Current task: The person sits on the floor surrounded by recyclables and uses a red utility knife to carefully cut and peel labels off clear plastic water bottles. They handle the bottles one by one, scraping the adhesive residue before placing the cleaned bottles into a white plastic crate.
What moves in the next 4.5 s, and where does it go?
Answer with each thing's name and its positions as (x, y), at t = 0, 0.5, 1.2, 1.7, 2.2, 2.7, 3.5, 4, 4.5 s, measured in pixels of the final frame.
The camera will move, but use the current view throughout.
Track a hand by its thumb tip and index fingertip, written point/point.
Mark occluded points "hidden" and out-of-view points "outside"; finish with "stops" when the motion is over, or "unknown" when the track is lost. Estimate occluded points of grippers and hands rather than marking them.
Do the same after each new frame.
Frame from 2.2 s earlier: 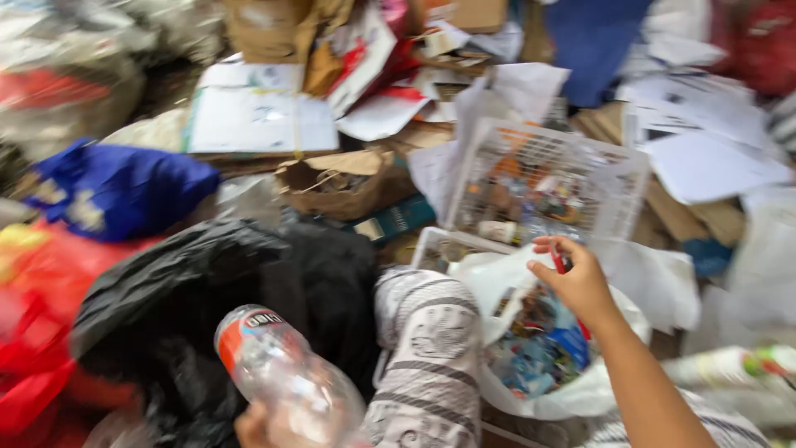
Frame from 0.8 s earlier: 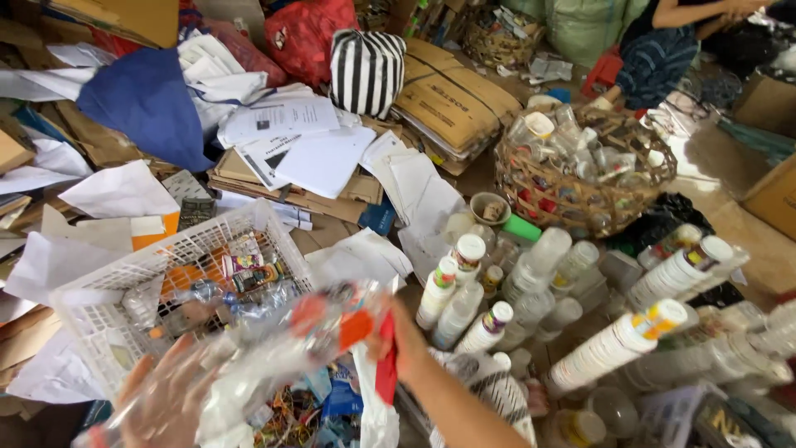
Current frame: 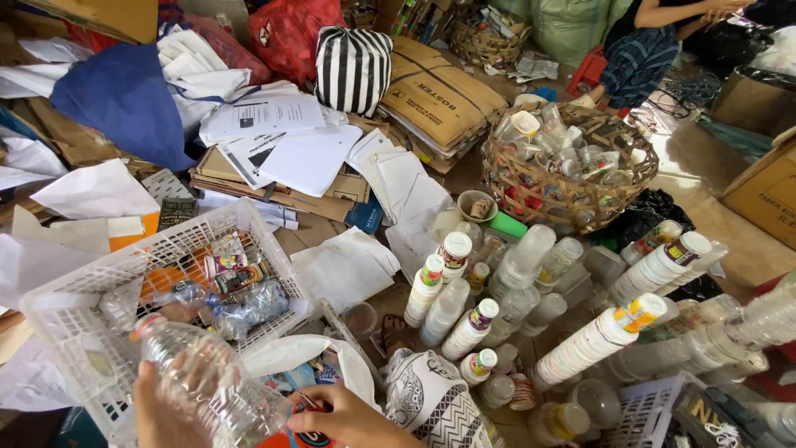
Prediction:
large clear plastic water bottle: (221, 388) (264, 351) (244, 369) (232, 355) (217, 354) (216, 353) (178, 353) (122, 361) (133, 352)
red utility knife: (311, 406) (334, 393) (329, 400) (313, 395) (311, 397) (311, 398) (299, 405) (309, 404) (329, 447)
orange Cleo bottle label: (298, 438) (291, 423) (271, 425) (262, 427) (257, 424) (260, 417) (233, 402) (195, 392) (208, 395)
left hand: (143, 366)/(181, 347) (247, 367)/(251, 344) (238, 384)/(214, 344) (248, 384)/(203, 337) (245, 381)/(184, 344) (239, 377)/(183, 344) (202, 370)/(140, 348) (134, 375)/(84, 358) (153, 377)/(98, 347)
right hand: (296, 420)/(289, 416) (306, 394)/(298, 360) (313, 388)/(309, 375) (299, 398)/(299, 379) (299, 400)/(298, 381) (301, 403)/(299, 384) (296, 411)/(298, 395) (294, 410)/(295, 403) (295, 410)/(290, 414)

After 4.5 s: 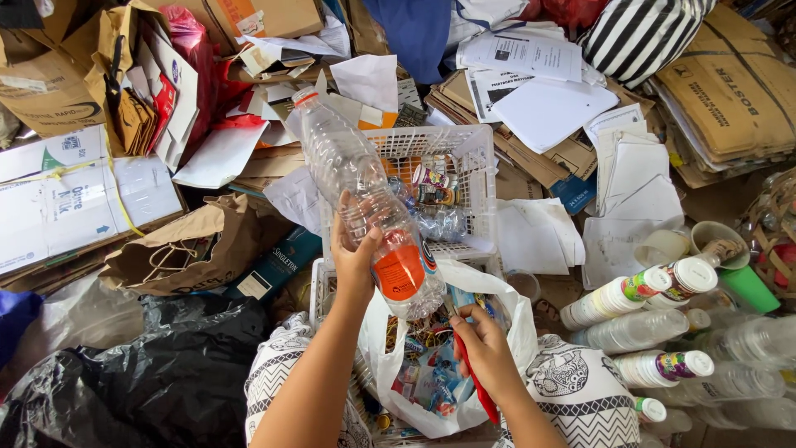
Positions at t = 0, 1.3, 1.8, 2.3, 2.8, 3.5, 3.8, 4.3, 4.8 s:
large clear plastic water bottle: (369, 208) (418, 237) (421, 242) (430, 246) (391, 241) (399, 252) (395, 256) (409, 248) (411, 258)
red utility knife: (471, 367) (490, 342) (492, 346) (503, 345) (503, 352) (482, 332) (490, 329) (492, 344) (501, 328)
orange Cleo bottle label: (403, 269) (433, 297) (430, 297) (438, 307) (433, 284) (428, 292) (434, 291) (459, 280) (471, 286)
left hand: (378, 234)/(348, 193) (419, 260)/(402, 215) (410, 252)/(410, 217) (414, 257)/(412, 231) (355, 239)/(404, 213) (375, 243)/(408, 215) (364, 242)/(388, 218) (385, 237)/(384, 201) (407, 254)/(393, 214)
right hand: (456, 321)/(448, 322) (472, 313)/(476, 304) (463, 313)/(469, 297) (491, 302)/(488, 302) (497, 301)/(494, 299) (476, 286)/(473, 293) (490, 282)/(498, 286) (465, 293)/(481, 304) (481, 277)/(487, 277)

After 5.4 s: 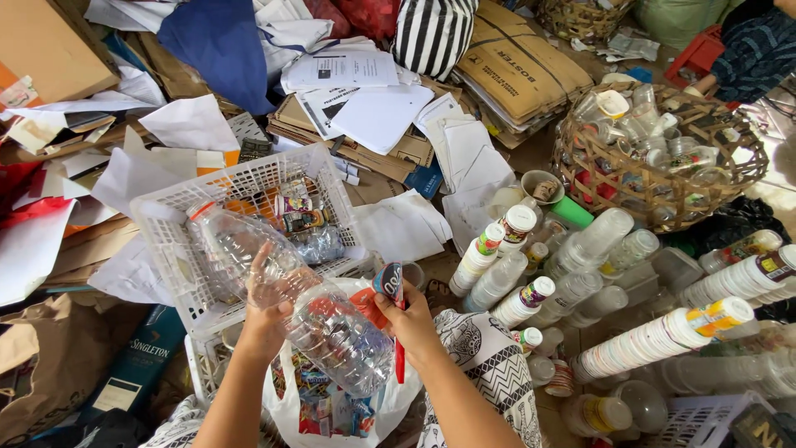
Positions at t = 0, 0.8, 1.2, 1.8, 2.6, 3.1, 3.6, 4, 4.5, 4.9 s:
large clear plastic water bottle: (294, 299) (318, 273) (306, 270) (301, 299) (297, 286) (305, 271) (294, 279) (297, 275) (317, 278) (303, 298)
red utility knife: (400, 333) (410, 302) (401, 347) (396, 364) (389, 358) (383, 318) (385, 325) (373, 331) (386, 341) (381, 336)
orange Cleo bottle label: (371, 299) (383, 291) (387, 294) (343, 361) (356, 333) (362, 330) (324, 322) (323, 326) (352, 358) (368, 352)
left hand: (297, 310)/(271, 248) (349, 325)/(304, 268) (323, 324)/(316, 274) (270, 326)/(320, 288) (302, 311)/(294, 278) (332, 303)/(277, 264) (286, 291)/(276, 268) (302, 297)/(273, 270) (332, 335)/(291, 270) (322, 328)/(276, 290)
right hand: (376, 292)/(380, 294) (391, 290)/(400, 296) (379, 305)/(379, 293) (365, 319)/(345, 311) (367, 310)/(365, 319) (364, 308)/(362, 317) (367, 315)/(364, 317) (357, 335)/(355, 316) (357, 321)/(359, 314) (361, 315)/(367, 323)

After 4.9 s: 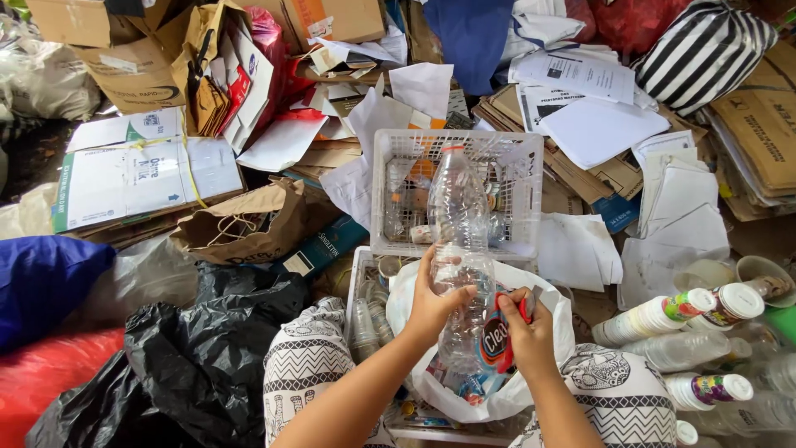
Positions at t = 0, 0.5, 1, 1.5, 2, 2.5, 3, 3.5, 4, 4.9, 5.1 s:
large clear plastic water bottle: (461, 261) (453, 278) (373, 265) (384, 269) (390, 273) (394, 277) (385, 280) (391, 270) (403, 267) (553, 364) (539, 378)
red utility knife: (515, 330) (540, 314) (556, 321) (520, 326) (495, 331) (483, 355) hidden hidden hidden hidden (454, 366)
orange Cleo bottle label: (495, 337) (508, 332) (507, 313) (503, 343) (481, 374) (470, 317) hidden hidden hidden hidden hidden
left hand: (470, 294)/(440, 245) (456, 295)/(426, 266) (389, 288)/(349, 257) (393, 292)/(363, 256) (399, 295)/(367, 258) (399, 298)/(369, 259) (385, 293)/(359, 259) (395, 286)/(362, 263) (409, 290)/(371, 263) (508, 406)/(518, 348) (504, 416)/(516, 374)
right hand: (504, 301)/(506, 312) (520, 302)/(517, 307) (537, 305)/(541, 301) (506, 333)/(515, 338) (484, 338)/(489, 340) (460, 330)/(483, 327) (508, 363)/(505, 371) unknown

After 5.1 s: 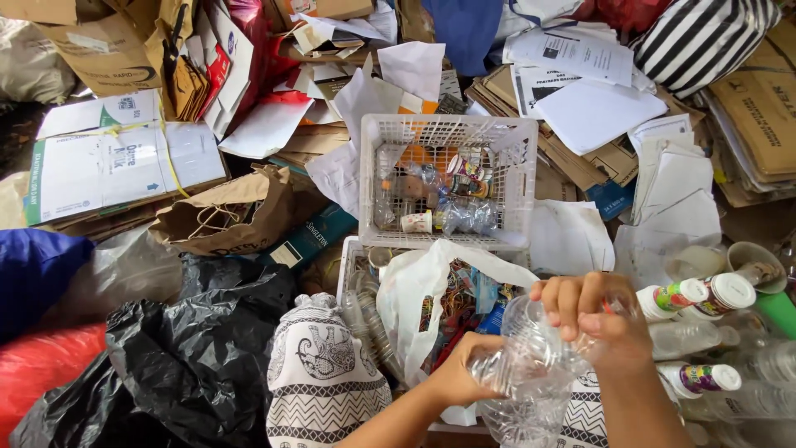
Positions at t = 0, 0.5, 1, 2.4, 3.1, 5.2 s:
large clear plastic water bottle: (541, 361) (529, 369) (536, 307) (521, 338) (436, 178) (436, 178)
left hand: (505, 397)/(517, 357) (503, 375)/(541, 367) (505, 379)/(493, 294) (483, 377)/(488, 377) (407, 240)/(391, 216) (439, 188)/(359, 148)
right hand: (589, 322)/(594, 324) (566, 296)/(570, 305) (628, 277)/(629, 277) (579, 289)/(553, 267) (733, 207)/(751, 191) unknown

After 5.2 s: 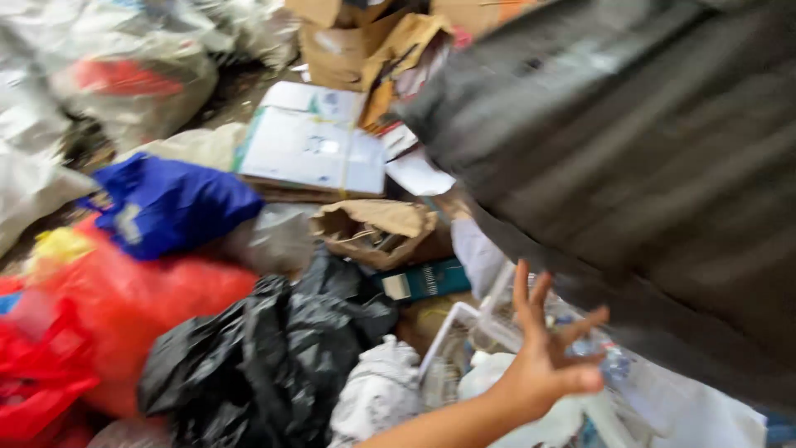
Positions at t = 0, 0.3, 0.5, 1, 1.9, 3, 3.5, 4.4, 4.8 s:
black garbage bag filled with bottles and cups: hidden (439, 106) (363, 135) (365, 179) (337, 221) (353, 212) stops
left hand: (593, 368)/(514, 260) (416, 162)/(386, 150) (329, 261)/(325, 258) (371, 227)/(340, 196) (199, 279)/(195, 259) (414, 280)/(418, 267) (398, 324)/(415, 323) (377, 402)/(364, 381) (340, 397)/(335, 379)

